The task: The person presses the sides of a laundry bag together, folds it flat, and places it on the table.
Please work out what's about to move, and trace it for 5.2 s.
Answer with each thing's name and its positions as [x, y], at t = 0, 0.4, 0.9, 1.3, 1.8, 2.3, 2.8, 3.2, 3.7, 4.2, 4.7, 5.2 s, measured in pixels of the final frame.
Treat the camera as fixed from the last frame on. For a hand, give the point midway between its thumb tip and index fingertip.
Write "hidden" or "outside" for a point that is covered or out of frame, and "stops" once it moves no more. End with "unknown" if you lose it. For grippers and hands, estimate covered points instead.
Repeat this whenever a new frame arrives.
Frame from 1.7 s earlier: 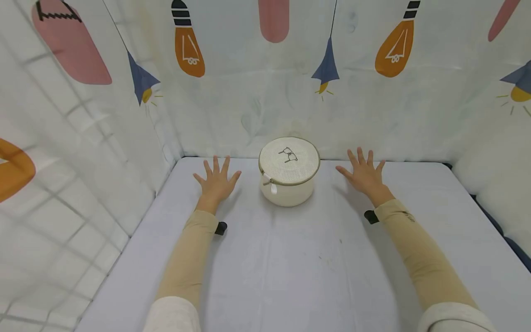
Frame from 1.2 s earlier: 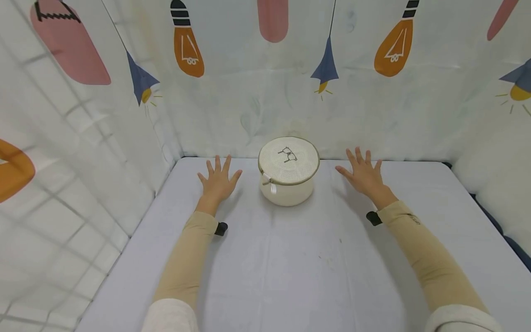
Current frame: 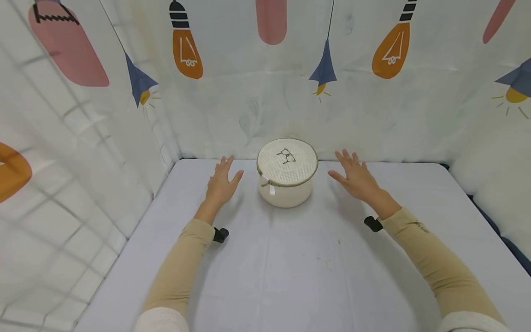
left hand: [229, 163] [231, 161] [234, 160] [238, 160] [242, 158] [248, 159] [250, 160] [250, 161] [251, 162] stops
right hand: [327, 162] [324, 160] [319, 161] [316, 158] [313, 159] [311, 159] [309, 159] [308, 158] [307, 160] stops

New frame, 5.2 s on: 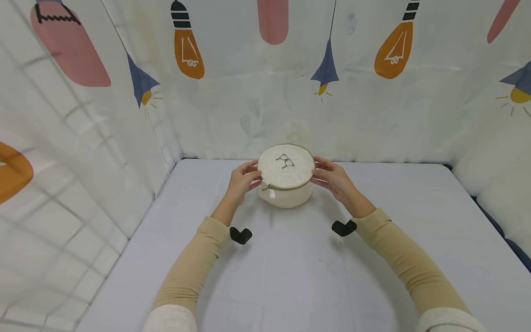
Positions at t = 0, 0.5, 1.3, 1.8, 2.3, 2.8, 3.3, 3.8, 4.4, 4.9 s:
left hand: [251, 166] [252, 168] [252, 172] [252, 173] [252, 174] [253, 176] stops
right hand: [307, 164] [306, 165] [306, 168] [305, 170] [305, 171] [305, 174] [304, 175] [303, 176] stops

